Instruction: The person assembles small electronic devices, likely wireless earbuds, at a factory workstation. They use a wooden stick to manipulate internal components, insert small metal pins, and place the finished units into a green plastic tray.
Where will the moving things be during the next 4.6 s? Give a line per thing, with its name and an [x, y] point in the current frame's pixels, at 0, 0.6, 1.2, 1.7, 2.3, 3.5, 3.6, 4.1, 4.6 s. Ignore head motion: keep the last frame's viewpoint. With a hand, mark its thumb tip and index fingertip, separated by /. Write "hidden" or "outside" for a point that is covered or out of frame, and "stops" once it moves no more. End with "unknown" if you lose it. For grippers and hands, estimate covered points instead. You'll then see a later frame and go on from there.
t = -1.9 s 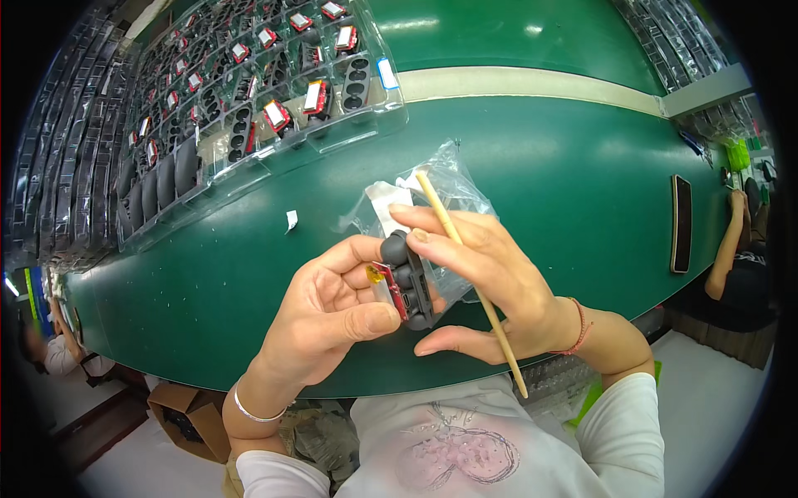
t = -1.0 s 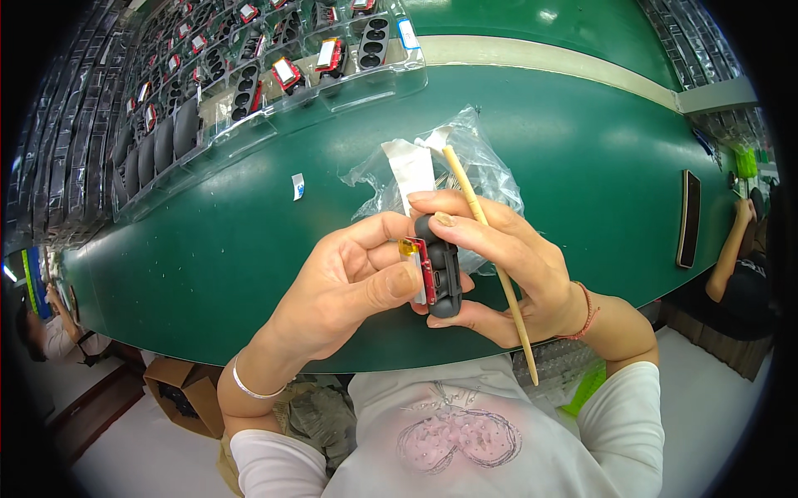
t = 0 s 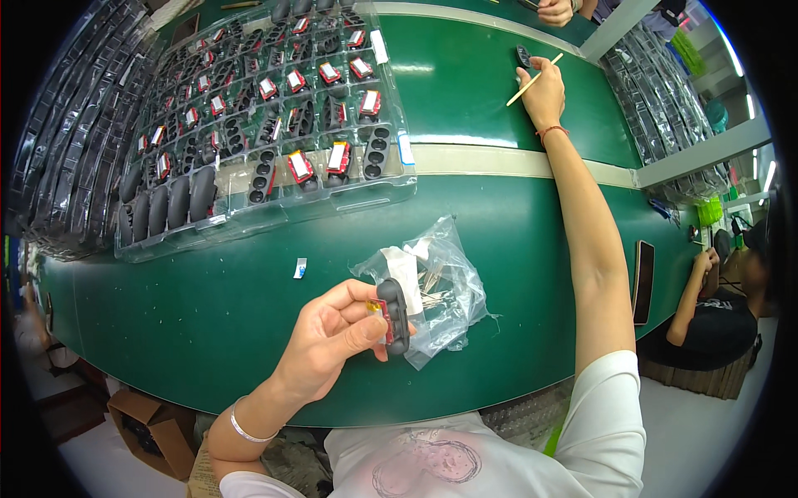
black earbud case insert with red circuit board: [390, 317] [385, 324] [380, 325] [382, 325] [397, 330] [393, 330] [392, 329] [400, 334] [406, 346]
wooden stick: [534, 80] [548, 95] [556, 79] [553, 110] [548, 125] [560, 94] [578, 124] [554, 160] [545, 161]
left hand: [383, 321]/[392, 300] [373, 323]/[384, 308] [369, 321]/[375, 308] [369, 318]/[380, 305] [385, 328]/[392, 312] [377, 323]/[395, 308] [376, 322]/[396, 307] [378, 329]/[400, 312] [390, 353]/[413, 324]
right hand: [521, 70]/[531, 62] [523, 79]/[533, 78] [522, 88]/[531, 70] [520, 98]/[520, 92] [530, 118]/[540, 90] [535, 103]/[527, 98] [544, 97]/[523, 98] [530, 109]/[526, 103] [525, 115]/[520, 102]

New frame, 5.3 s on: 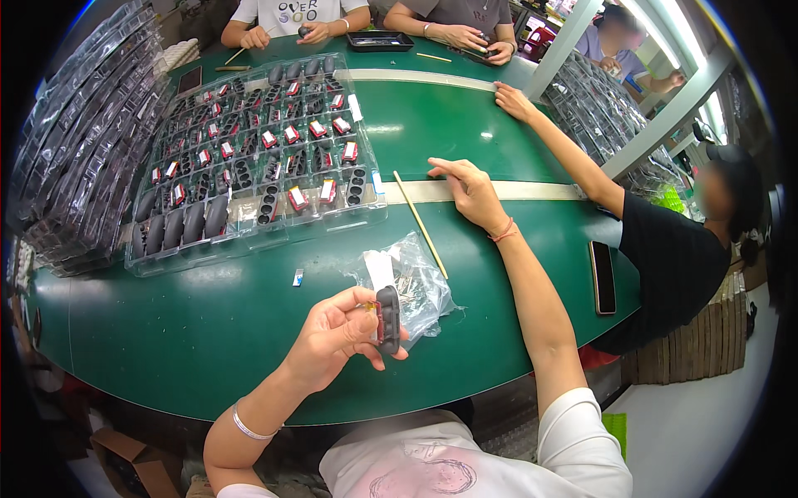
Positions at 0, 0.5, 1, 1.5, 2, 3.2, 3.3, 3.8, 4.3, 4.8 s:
black earbud case insert with red circuit board: [385, 320] [342, 280] [351, 285] [363, 291] [361, 283] [372, 285] [364, 290] [326, 261] [336, 251] [329, 269]
left hand: [371, 312]/[384, 308] [304, 262]/[351, 258] [311, 270]/[351, 266] [314, 270]/[355, 266] [344, 266]/[363, 272] [341, 270]/[366, 271] [333, 270]/[357, 267] [295, 254]/[328, 245] [319, 242]/[333, 242] [314, 262]/[326, 257]
right hand: [452, 177]/[434, 166] [340, 477]/[298, 460] [317, 483]/[293, 470] outside [266, 425]/[279, 445] outside/[340, 477] [360, 497]/[337, 474] [372, 410]/[355, 402] [439, 240]/[436, 233] [441, 246]/[436, 234]

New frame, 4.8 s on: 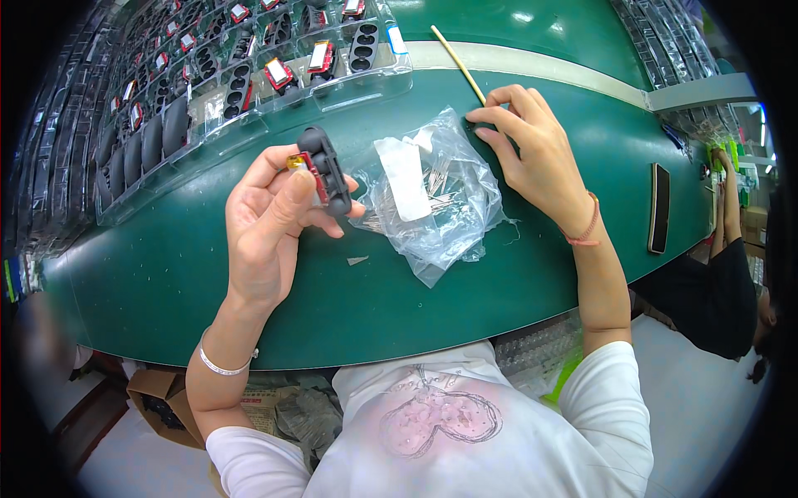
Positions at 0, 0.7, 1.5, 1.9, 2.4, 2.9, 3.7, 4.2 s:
black earbud case insert with red circuit board: [322, 172] [389, 262] [358, 231] [342, 222] [371, 246] [365, 222] [324, 173] [322, 182]
clear plastic bag of metal pins: [431, 193] [435, 204] [407, 200] [404, 211] [403, 221] [393, 224] [424, 213] [424, 213]
left hand: [294, 167]/[319, 151] [394, 309]/[377, 232] [377, 263]/[354, 207] [350, 254]/[341, 203] [376, 278]/[364, 224] [381, 258]/[354, 196] [312, 185]/[327, 148] [294, 194]/[326, 149]
right hand: [489, 132]/[483, 116] [494, 191]/[473, 146] [468, 209]/[449, 186] [452, 216]/[420, 203] [409, 251]/[400, 209] [392, 232]/[397, 215] [426, 216]/[424, 203] [431, 207]/[429, 194]

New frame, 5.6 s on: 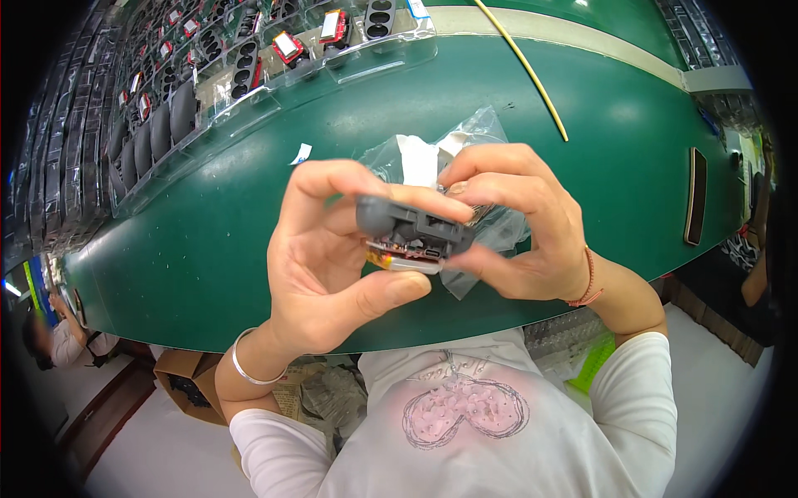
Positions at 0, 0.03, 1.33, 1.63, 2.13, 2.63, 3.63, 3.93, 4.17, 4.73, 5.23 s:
black earbud case insert with red circuit board: [413, 233] [413, 236] [424, 219] [384, 186] [449, 174] [616, 284] [483, 115] [412, 123] [381, 98] [327, 111] [319, 188]
green plastic tray with many black shells: hidden hidden hidden hidden hidden [747, 286] [703, 179] [652, 91] [611, 18] outside outside
green plastic tray with a few black shells: hidden hidden hidden hidden [728, 228] [701, 258] [670, 171] [624, 98] [591, 29] outside outside
left hand: [424, 286]/[375, 168] [426, 287]/[372, 183] [437, 256]/[381, 216] [402, 224]/[344, 157] [453, 182]/[453, 108] [628, 282]/[631, 253] [474, 75]/[487, 46] [393, 83]/[422, 51] [352, 69]/[386, 40] [281, 90]/[317, 54] [297, 189]/[320, 130]
right hand: [444, 257]/[456, 182] [446, 251]/[457, 186] [468, 206]/[467, 177] [505, 165]/[507, 112] [729, 315]/[721, 263] [698, 355]/[703, 330] [622, 59]/[613, 50] outside outside outside [551, 145]/[569, 73]

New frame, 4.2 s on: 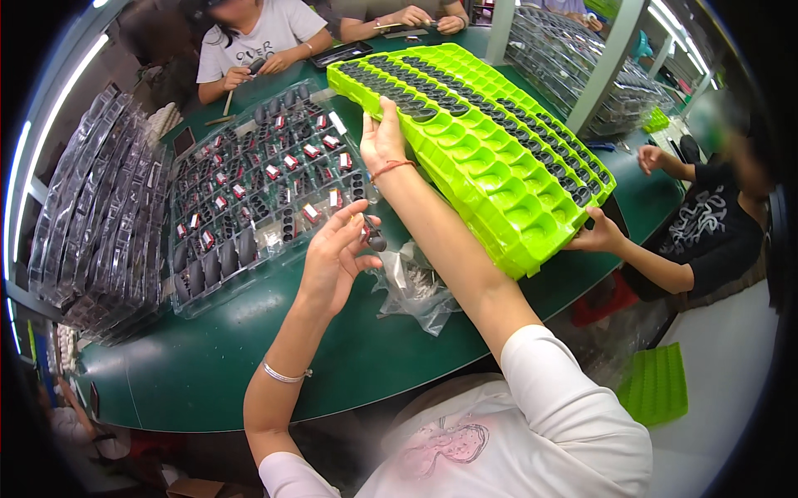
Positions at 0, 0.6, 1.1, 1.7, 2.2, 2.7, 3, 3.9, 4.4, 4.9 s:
black earbud case insert with red circuit board: [370, 233] [347, 241] [347, 280] [381, 237] [373, 239] [363, 242] [347, 272] [346, 261] [350, 260] [395, 247]
wooden stick: [439, 192] [439, 192] [439, 192] [439, 192] [416, 203] [409, 209] stops
green plastic tray with many black shells: [484, 134] [451, 111] [451, 111] [463, 119] [463, 127] [460, 131] [453, 126] stops
green plastic tray with a few black shells: [476, 149] [446, 123] [446, 123] [460, 131] [459, 139] [456, 143] [448, 136] stops
left hand: [356, 219]/[367, 203] [328, 230]/[336, 214] [340, 275]/[342, 255] [398, 238]/[397, 215] [419, 231]/[427, 218] [374, 245]/[368, 217] [341, 254]/[349, 237] [341, 254]/[343, 237] [346, 254]/[350, 235] [407, 256]/[397, 225]
right hand: [385, 96]/[387, 98] [353, 87]/[347, 92] [467, 233]/[458, 189] [498, 193]/[463, 178] [486, 212]/[459, 205] [471, 228]/[440, 220] [463, 234]/[448, 200] [473, 229]/[469, 213] [481, 219]/[478, 205] [489, 201]/[486, 184]

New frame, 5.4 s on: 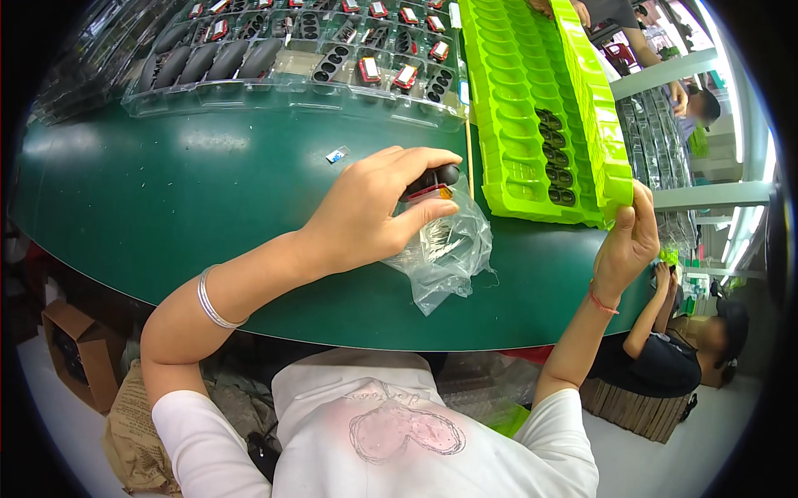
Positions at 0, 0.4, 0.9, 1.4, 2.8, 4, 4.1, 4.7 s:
black earbud case insert with red circuit board: [431, 183] [523, 168] [538, 161] [555, 112] [524, 88] hidden hidden hidden
green plastic tray with many black shells: [596, 100] [592, 105] [601, 113] [637, 101] [703, 77] [711, 99] [711, 99] hidden
black oval case shell: [549, 121] [549, 121] hidden hidden [537, 127] [522, 103] [520, 101] [512, 108]
left hand: [445, 206]/[454, 163] [547, 186]/[546, 165] [590, 156]/[585, 164] [601, 93]/[592, 94] [560, 59]/[564, 71] [527, 156]/[530, 142] [522, 162]/[527, 150] [536, 173]/[544, 166]
right hand: [623, 202]/[625, 182] [609, 182]/[617, 163] [561, 200]/[577, 186] [545, 129]/[545, 103] [538, 137]/[537, 117] [524, 135]/[527, 108] [523, 135]/[526, 110] [531, 127]/[521, 106]

